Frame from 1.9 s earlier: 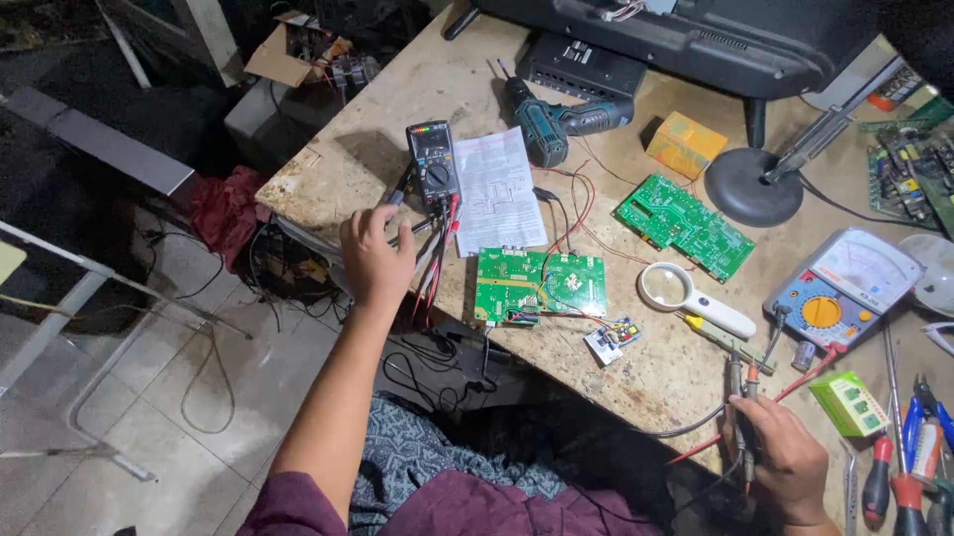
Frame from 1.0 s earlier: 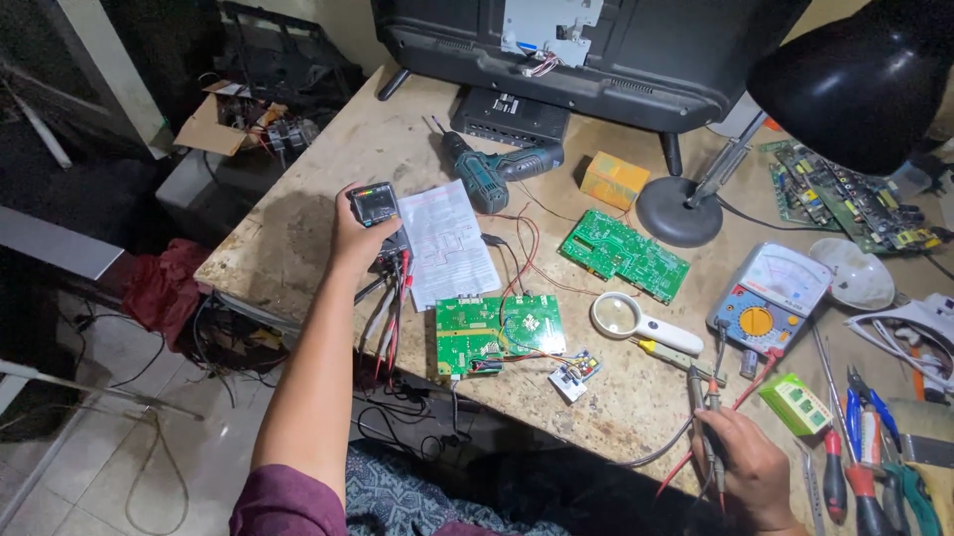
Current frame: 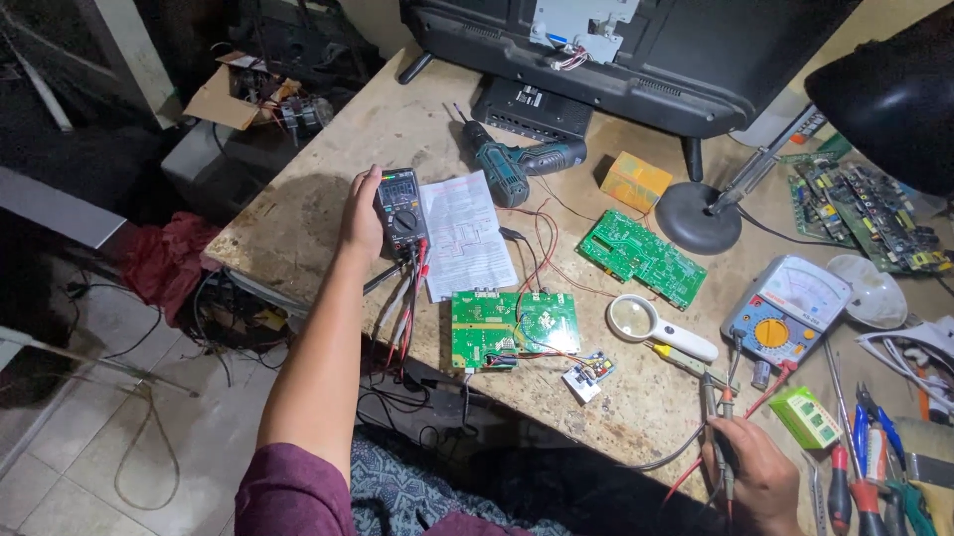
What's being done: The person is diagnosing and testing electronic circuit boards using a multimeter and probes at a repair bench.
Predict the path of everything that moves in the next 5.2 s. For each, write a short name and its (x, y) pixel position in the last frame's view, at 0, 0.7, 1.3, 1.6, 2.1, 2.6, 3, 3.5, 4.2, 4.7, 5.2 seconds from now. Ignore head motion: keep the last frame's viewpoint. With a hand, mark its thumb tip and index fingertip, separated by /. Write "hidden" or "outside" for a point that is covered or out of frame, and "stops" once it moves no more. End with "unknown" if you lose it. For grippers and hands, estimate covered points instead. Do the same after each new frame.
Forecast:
pair of analog multimeter probes: (717, 423) (717, 421) (741, 431) (736, 434) (735, 433) (744, 431) (730, 427) stops
black and yellow desoldering pump: (359, 248) (359, 248) (347, 229) (349, 239) stops
small green box: (805, 417) (805, 417) (805, 417) (805, 417) (805, 417) (805, 417) (810, 418) (810, 411) (819, 389) (812, 394) (812, 394)
dark cylindrical capacitor: (760, 374) (760, 374) (760, 374) (760, 374) (760, 374) (760, 374) (760, 374) (760, 374) (763, 378) (763, 391) (881, 310)
left hand: (373, 170)/(385, 175) (307, 211)/(307, 213) (327, 245)/(331, 231) (377, 270)/(366, 259) (387, 279)/(394, 277) (383, 272)/(377, 271) (368, 287)/(369, 283) (379, 295)/(379, 294) (358, 289)/(364, 289) (350, 294)/(360, 290) (350, 293)/(362, 288)
right hand: (704, 445)/(712, 419) (705, 448)/(715, 420) (723, 433)/(741, 426) (718, 433)/(735, 425) (716, 436)/(731, 424) (731, 439)/(735, 426) (795, 446)/(824, 418) (807, 433)/(831, 389) (750, 380)/(779, 384) (764, 396)/(763, 381) (876, 311)/(878, 306)

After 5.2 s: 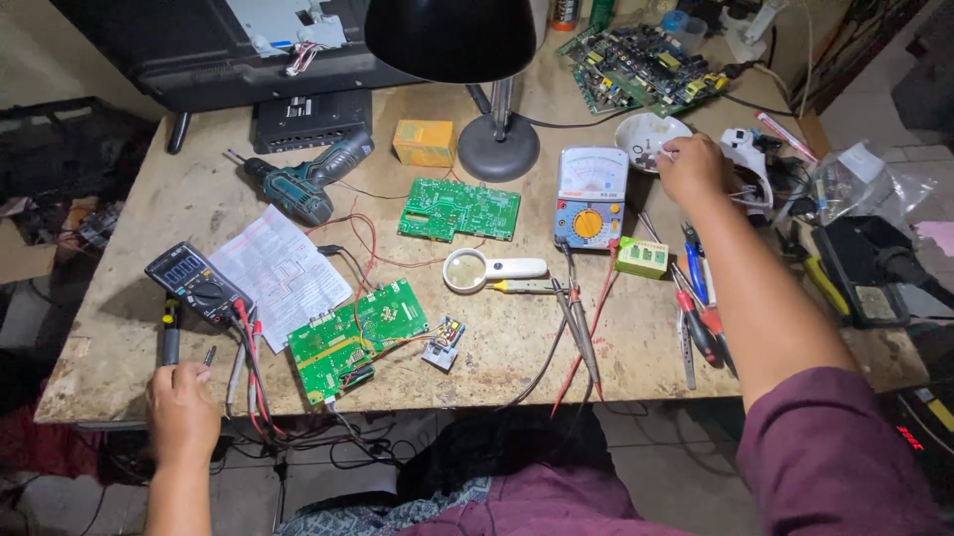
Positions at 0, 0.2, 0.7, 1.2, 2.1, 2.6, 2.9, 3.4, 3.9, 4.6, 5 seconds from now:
black tweezers: (209, 357) (208, 355) (336, 346) (492, 334) (700, 284) stops
dark cylindrical capacitor: (666, 153) (643, 156) stops
small power module with metal heatsink: (443, 342) (443, 342) (443, 342) (443, 342) (443, 342) (439, 346) (431, 368) (415, 370) (416, 374) (418, 379) (420, 386)
red-tipped digital multimeter probe: (252, 380) (252, 380) (252, 380) (252, 380) (252, 380) (252, 380) (252, 380) (252, 380) (252, 380) (252, 380) (251, 348)
black-tipped digital multimeter probe: (234, 375) (234, 375) (234, 375) (234, 375) (234, 375) (234, 375) (234, 375) (234, 375) (234, 375) (234, 375) (232, 351)
left hand: (195, 383)/(206, 372) (201, 380)/(209, 374) (155, 419)/(164, 396) (483, 338)/(485, 342) (593, 388)/(592, 371) (385, 449)/(359, 443) (311, 470)/(282, 469) (324, 476)/(299, 469) (360, 368)/(345, 355) (356, 349)/(344, 348) (245, 359)/(231, 358)
right hand: (659, 157)/(662, 152) (638, 179)/(639, 166) (505, 294)/(501, 261) (502, 388)/(498, 357) (713, 303)/(714, 292) (463, 358)/(432, 323) (440, 379)/(424, 347) (404, 370)/(410, 351) (389, 358)/(391, 356) (390, 359)/(395, 358) (391, 340)/(395, 336)

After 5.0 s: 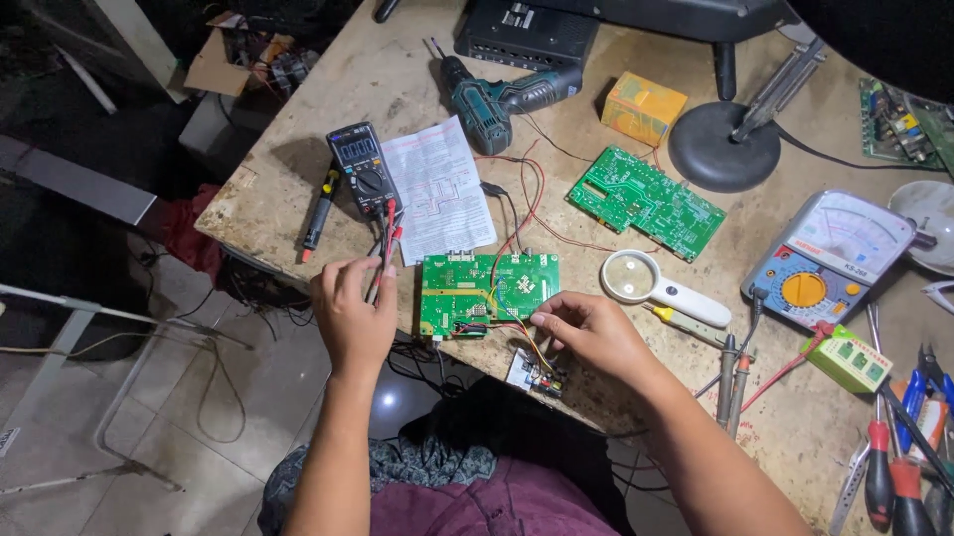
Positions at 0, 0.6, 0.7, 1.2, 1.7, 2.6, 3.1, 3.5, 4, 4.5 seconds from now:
black digital multimeter: (365, 170) (362, 163) (357, 161) (337, 154) (343, 163) stops
red-tipped digital multimeter probe: (386, 253) (384, 271) (384, 271) (389, 256) (394, 241) (414, 205) (431, 192) (439, 202) (442, 208) (440, 217)
black-tipped digital multimeter probe: (374, 253) (369, 282) (370, 277) (373, 252) (375, 227) (395, 202) (418, 200) (431, 195) (443, 199) (435, 206)
black alligator clip lead: (492, 189) (492, 189) (492, 189) (492, 189) (492, 189) (498, 176) (458, 183) (457, 183) (468, 189) (463, 203)
left hand: (390, 273)/(379, 266) (392, 155)/(323, 153) (384, 157)/(324, 145) (401, 180)/(378, 152) (395, 256)/(381, 250) (411, 217)/(412, 196) (435, 199)/(436, 179) (444, 203)/(446, 183) (442, 217)/(442, 193) (436, 241)/(426, 227)
right hand: (532, 323)/(534, 319) (533, 324)/(534, 318) (538, 322)/(539, 316) (540, 314)/(538, 308) (556, 289)/(555, 280) (489, 187)/(494, 176) (466, 192)/(465, 198) (465, 190)/(462, 201) (482, 179)/(484, 183) (515, 169)/(517, 165)

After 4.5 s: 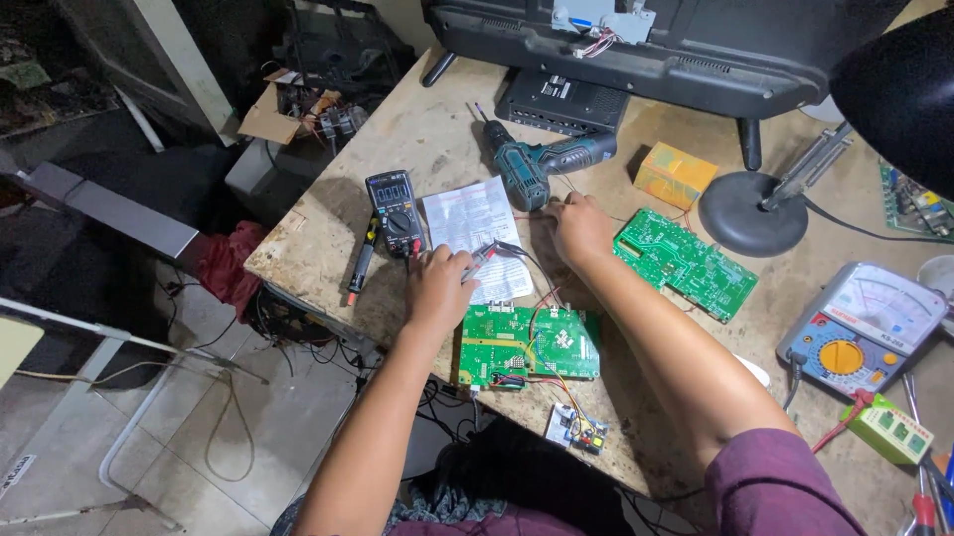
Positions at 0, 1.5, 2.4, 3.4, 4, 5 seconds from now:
red-tipped digital multimeter probe: (480, 264) (456, 240) (456, 241) (453, 251) stops
black-tipped digital multimeter probe: (479, 255) (469, 278) stops
left hand: (475, 286)/(467, 273) (450, 259)/(448, 251) (457, 269)/(453, 262) (444, 437)/(436, 417) (501, 416)/(446, 369) (571, 449)/(537, 401)
right hand: (552, 222)/(554, 218) (491, 222)/(493, 218) (504, 228)/(505, 224) (600, 464)/(608, 403) (578, 458)/(588, 399) (586, 446)/(600, 412)

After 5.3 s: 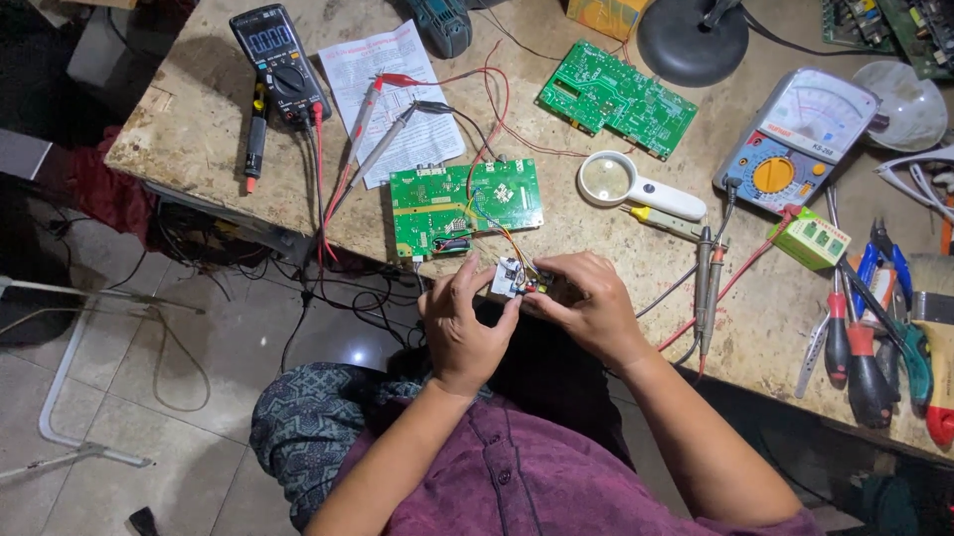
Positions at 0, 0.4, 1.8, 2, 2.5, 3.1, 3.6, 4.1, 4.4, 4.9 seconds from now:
small power module with metal heatsink: (519, 278) (517, 278) (543, 256) (543, 258) (530, 269) (532, 276) (534, 279) (539, 281) (541, 282) (544, 274)
left hand: (515, 300)/(478, 255) (512, 298)/(479, 261) (527, 290)/(500, 265) (544, 292)/(522, 247) (520, 307)/(495, 268) (414, 358)/(395, 349) (428, 359)/(410, 361) (435, 363)/(421, 364) stops
right hand: (530, 293)/(535, 262) (526, 300)/(532, 267) (565, 253)/(540, 252) (566, 256)/(541, 254) (545, 275)/(542, 249) (552, 293)/(557, 243) (550, 295)/(558, 265) (551, 302)/(565, 271) (552, 302)/(568, 272) (551, 295)/(567, 266)

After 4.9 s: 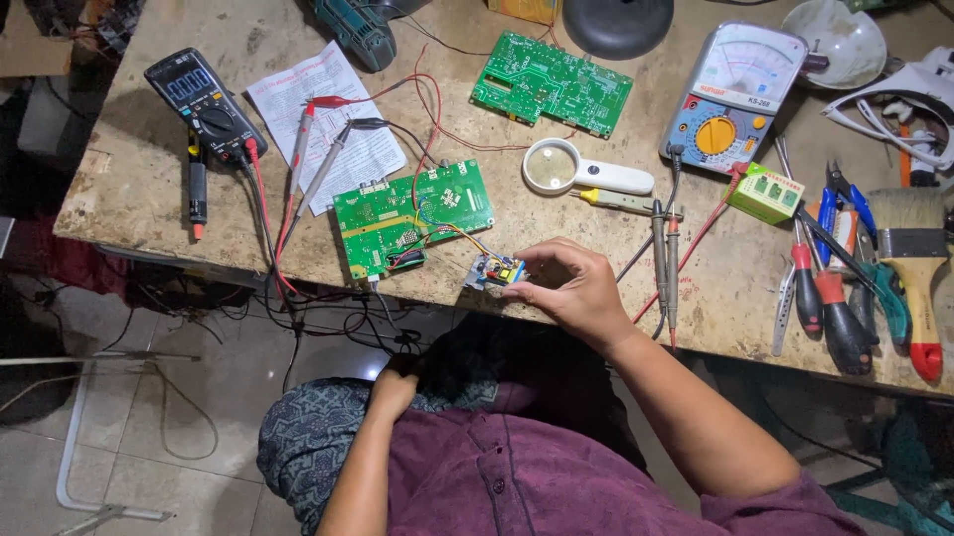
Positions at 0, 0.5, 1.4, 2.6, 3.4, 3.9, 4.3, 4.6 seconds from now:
yellow tester screwdriver: (619, 201) (619, 201) (619, 201) (567, 267) (558, 280) stops
left hand: (421, 378)/(408, 385) (419, 374)/(409, 379) (408, 373)/(400, 379) (491, 283)/(461, 263) (488, 284)/(461, 271) stops
right hand: (505, 292)/(517, 261) (490, 286)/(510, 258) (586, 253)/(590, 234) (578, 260)/(560, 257) (568, 289)/(562, 273) stops

